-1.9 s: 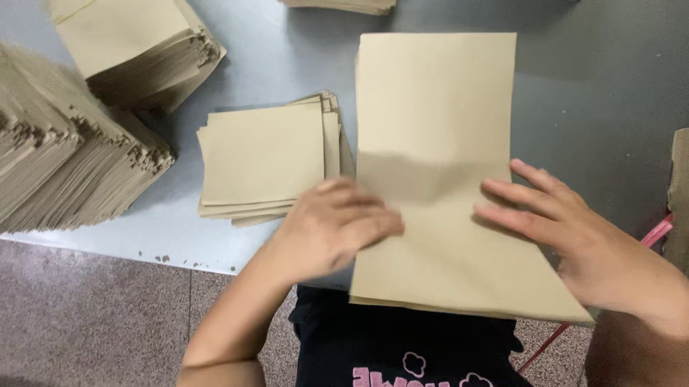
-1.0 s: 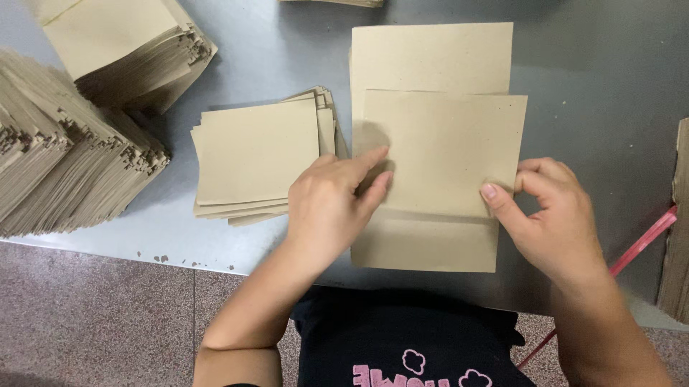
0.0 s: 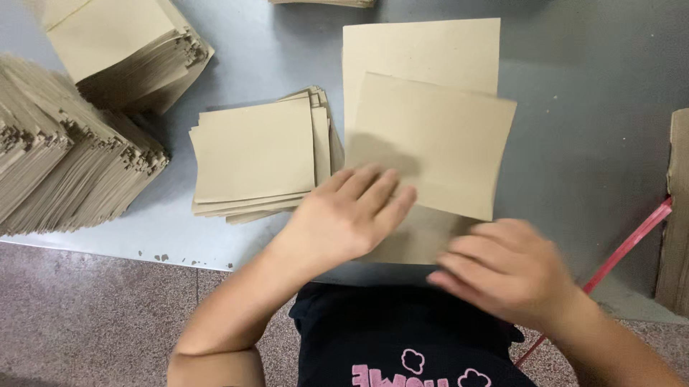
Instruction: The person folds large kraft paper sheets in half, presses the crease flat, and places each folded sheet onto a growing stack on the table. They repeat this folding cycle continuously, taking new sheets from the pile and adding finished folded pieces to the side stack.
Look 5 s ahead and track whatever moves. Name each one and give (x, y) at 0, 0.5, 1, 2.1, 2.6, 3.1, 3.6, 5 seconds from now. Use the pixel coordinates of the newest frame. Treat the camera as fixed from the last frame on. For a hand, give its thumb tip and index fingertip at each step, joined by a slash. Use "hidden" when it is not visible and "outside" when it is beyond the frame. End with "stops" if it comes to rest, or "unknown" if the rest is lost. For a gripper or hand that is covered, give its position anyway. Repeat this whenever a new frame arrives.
kraft paper sheet: (431, 145) (252, 152) (252, 152) (252, 152) (252, 152) (252, 152) hidden hidden
kraft paper sheet: (422, 56) (422, 140) (422, 198) (419, 141) (417, 141) (296, 121) (246, 156) (246, 156)
kraft paper sheet: hidden hidden hidden (421, 55) (421, 55) (421, 55) (423, 146) (425, 124)
left hand: (378, 217)/(403, 187) (279, 210)/(272, 187) (362, 233)/(378, 213) (389, 194)/(367, 147) (381, 214)/(379, 166) (279, 191)/(289, 167) (361, 277)/(368, 209) (400, 182)/(377, 128)
right hand: (440, 273)/(450, 258) (438, 274)/(435, 255) (479, 324)/(459, 267) (405, 227)/(399, 207) (454, 247)/(459, 233) (423, 270)/(420, 252) (429, 273)/(430, 263) (432, 185)/(433, 176)

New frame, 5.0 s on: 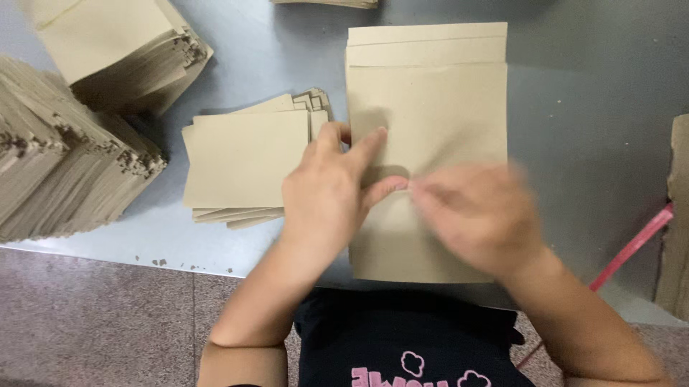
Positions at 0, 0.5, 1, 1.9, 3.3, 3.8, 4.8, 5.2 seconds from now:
kraft paper sheet: (428, 127) (425, 132) (414, 123) (249, 171) stops
kraft paper sheet: (404, 231) (404, 231) (404, 231) (427, 158) (433, 160) (427, 155) (419, 155) (348, 139)
kraft paper sheet: hidden hidden hidden hidden (424, 252) (424, 252) (424, 252) (445, 175)
left hand: (402, 185)/(379, 130) (385, 213)/(404, 188) (361, 193)/(384, 166) (387, 285)/(406, 257) (378, 190)/(345, 125) (378, 173)/(376, 154) (376, 224)/(395, 190) (299, 184)/(305, 165)
right hand: (434, 188)/(436, 180) (465, 252)/(468, 222) (435, 294)/(420, 250) (445, 286)/(427, 249) (483, 194)/(515, 138) (480, 184)/(505, 142) (460, 283)/(448, 263) (432, 280)/(429, 260)

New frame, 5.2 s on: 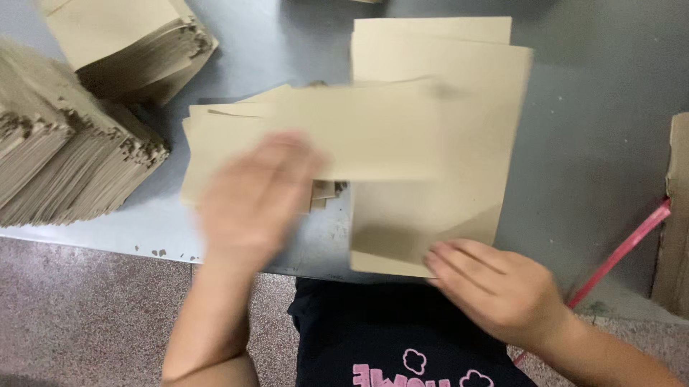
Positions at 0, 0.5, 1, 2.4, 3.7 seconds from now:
kraft paper sheet: (350, 131) (254, 152) stops
kraft paper sheet: (447, 167) (432, 150) (430, 148) (432, 157) (433, 142)
left hand: (301, 175)/(307, 156) (297, 228)/(292, 204) (391, 284)/(387, 262) (370, 214)/(373, 198) (364, 200)/(376, 148)
right hand: (432, 274)/(429, 253) (439, 269)/(430, 251) (431, 282)/(424, 252) (489, 285)/(501, 178) (478, 243)/(485, 207)

